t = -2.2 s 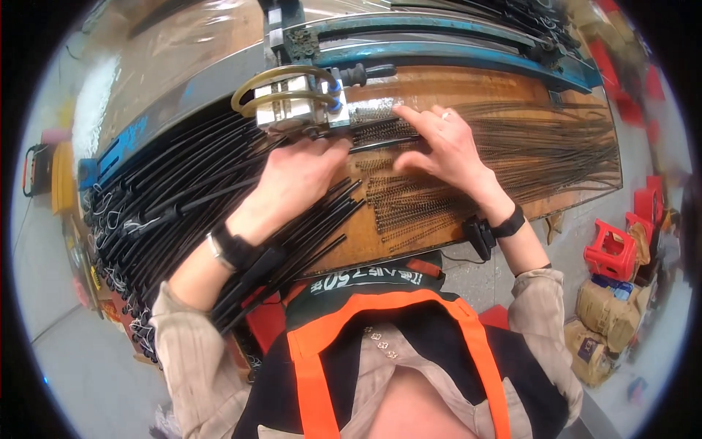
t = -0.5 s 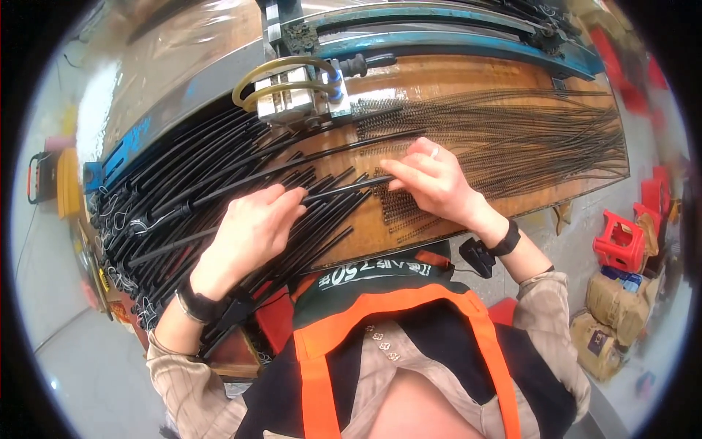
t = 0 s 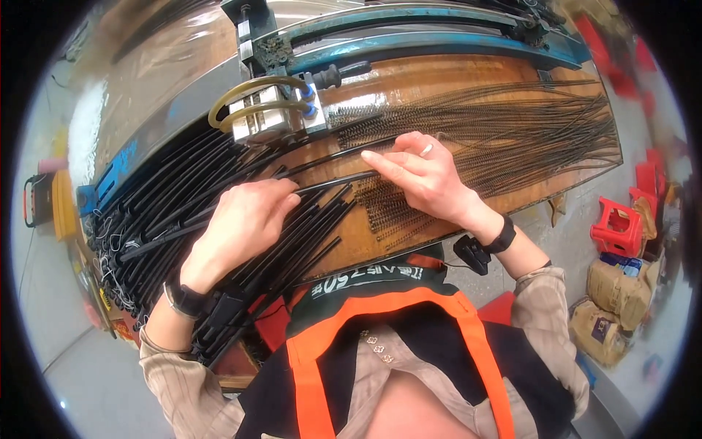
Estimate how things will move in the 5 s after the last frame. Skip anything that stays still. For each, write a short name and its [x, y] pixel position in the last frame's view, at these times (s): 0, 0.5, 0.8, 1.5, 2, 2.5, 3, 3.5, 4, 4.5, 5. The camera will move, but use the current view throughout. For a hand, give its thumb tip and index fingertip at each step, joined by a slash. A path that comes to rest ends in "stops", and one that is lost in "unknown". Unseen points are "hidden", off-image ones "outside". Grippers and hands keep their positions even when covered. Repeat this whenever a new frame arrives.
black tube shaft with end fitting: [258, 203] [264, 181] [253, 181] [282, 179] [257, 162] [257, 162] [257, 162] [257, 162] hidden hidden hidden
black tube shaft with end fitting: hidden hidden hidden hidden hidden hidden [244, 252] [266, 234] [298, 182] [289, 175] [259, 177]
long thin coil spring: [488, 148] [498, 123] [491, 115] [525, 128] hidden hidden hidden hidden hidden hidden hidden
long thin coil spring: hidden hidden hidden hidden hidden [477, 162] [478, 171] [500, 165] [518, 137] hidden hidden
left hand: [293, 201]/[287, 199] [291, 183]/[288, 175] [283, 180]/[279, 172] [326, 168]/[331, 152] [244, 194]/[243, 181] [240, 231]/[235, 217] [280, 237]/[287, 204] [300, 231]/[310, 197] [343, 176]/[352, 150] [333, 172]/[339, 152] [254, 227]/[249, 217]
right hand: [396, 168]/[367, 152] [412, 144]/[395, 119] [415, 133]/[401, 117] [419, 147]/[417, 122] [412, 168]/[407, 161] [400, 176]/[386, 164] [361, 201]/[355, 183] [374, 204]/[371, 180] [412, 160]/[411, 116] [466, 156]/[466, 153] [386, 186]/[389, 176]

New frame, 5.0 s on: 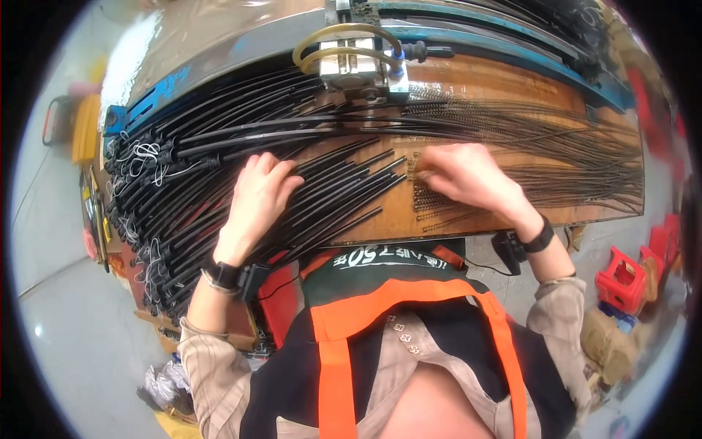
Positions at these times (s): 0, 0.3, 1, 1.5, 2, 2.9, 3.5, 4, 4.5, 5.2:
black tube shaft with end fitting: hidden [279, 204] [323, 153] [347, 156] [337, 152] stops
black tube shaft with end fitting: hidden hidden hidden hidden hidden [273, 204] [333, 151] [476, 46] [468, 35] [295, 33]
long thin coil spring: hidden hidden hidden hidden hidden [521, 172] [530, 153] [591, 142] [578, 131] [539, 103]
long thin coil spring: [526, 176] [520, 172] [550, 153] [556, 153] hidden hidden hidden hidden hidden hidden
left hand: [291, 179]/[289, 169] [300, 189]/[306, 170] [366, 166]/[376, 143] [384, 150]/[389, 134] [289, 181]/[288, 170] [313, 195]/[333, 172] [378, 156]/[409, 136] [475, 60]/[525, 53] [474, 48]/[506, 43] [316, 39]/[362, 5]
right hand: [433, 170]/[439, 161] [407, 162]/[408, 148] [452, 158]/[460, 121] [481, 166]/[483, 149] [454, 165]/[450, 158] [412, 169]/[412, 162] [445, 164]/[454, 137] [557, 128]/[578, 105] [536, 96]/[551, 79] [513, 78]/[504, 64]

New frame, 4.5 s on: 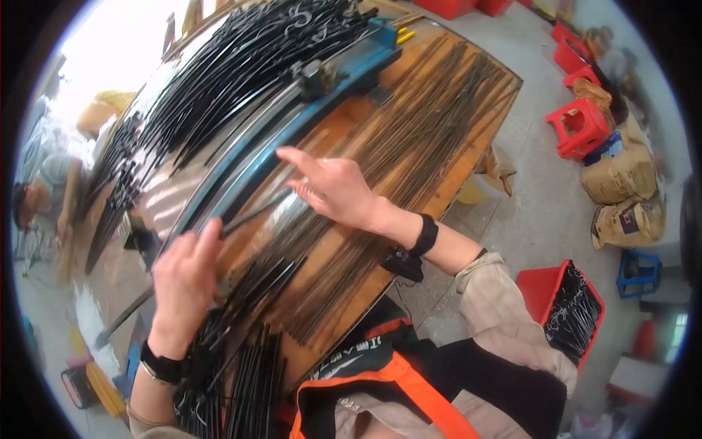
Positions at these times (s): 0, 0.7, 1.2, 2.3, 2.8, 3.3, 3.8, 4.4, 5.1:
black tube shaft with end fitting: [192, 255] [137, 353] [149, 354] [99, 364] [107, 394] [112, 386] [128, 331] [127, 328] [132, 326]
long thin coil spring: [367, 143] [278, 211] [266, 217] [185, 202] [114, 199] [130, 225] [232, 158] [201, 197] [201, 197]
left hand: [208, 247]/[213, 219] [158, 327]/[150, 301] [161, 347]/[149, 319] [107, 350]/[98, 336] [118, 379]/[108, 369] [124, 367]/[115, 359] [156, 280]/[154, 281] [156, 280]/[156, 284] [160, 276]/[158, 279]
right hand: [297, 183]/[294, 150] [245, 227]/[238, 217] [230, 261]/[230, 257] [265, 188]/[252, 183] [144, 263]/[144, 256] [182, 209]/[180, 212] [288, 105]/[289, 102] [252, 178]/[232, 176] [247, 211]/[235, 209]

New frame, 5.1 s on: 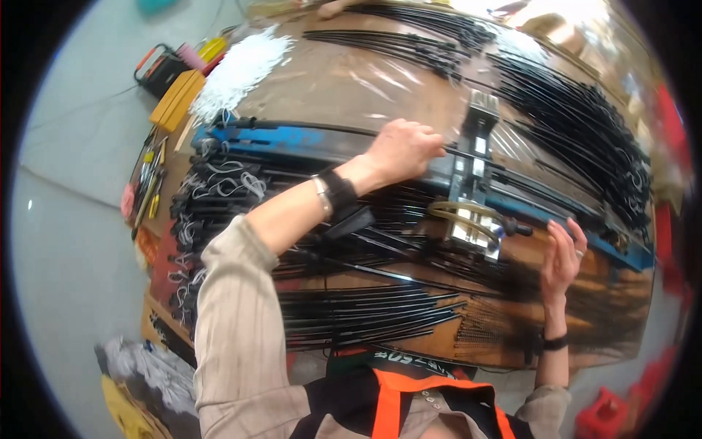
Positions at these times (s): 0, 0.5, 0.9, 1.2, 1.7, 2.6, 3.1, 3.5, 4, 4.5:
black tube shaft with end fitting: [395, 277] [395, 277] [395, 277] [395, 277] [395, 277] [461, 145] [428, 158] [401, 159] [290, 82] [268, 127]
black tube shaft with end fitting: [373, 134] [368, 133] [378, 138] [381, 145] [396, 70] stops
long thin coil spring: hidden hidden hidden hidden [570, 303] [607, 283] [598, 271] [592, 272] [597, 145] [458, 93]
left hand: [437, 152]/[429, 149] [434, 148]/[425, 146] [432, 145]/[419, 144] [433, 145]/[422, 146] [390, 167]/[397, 163] [517, 188]/[553, 192] [477, 194]/[525, 196] [448, 186]/[480, 177] [327, 82]/[337, 57] [292, 123]/[297, 102]
right hand: [551, 238]/[548, 226] [548, 251]/[545, 243] [536, 245]/[536, 236] [517, 232]/[516, 220] [507, 301]/[511, 294] [576, 264]/[591, 243] [565, 243]/[563, 236] [550, 251]/[561, 237] [489, 141]/[487, 136] [445, 129]/[444, 127]

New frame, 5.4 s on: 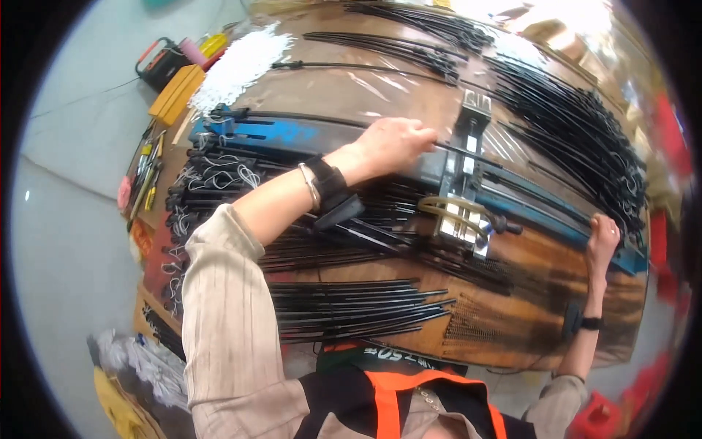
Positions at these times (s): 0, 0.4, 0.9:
left hand: [429, 148]/[428, 142] [427, 143]/[419, 142] [416, 140]/[408, 140]
right hand: [595, 218]/[596, 216] [589, 211]/[590, 209] [527, 239]/[530, 225]

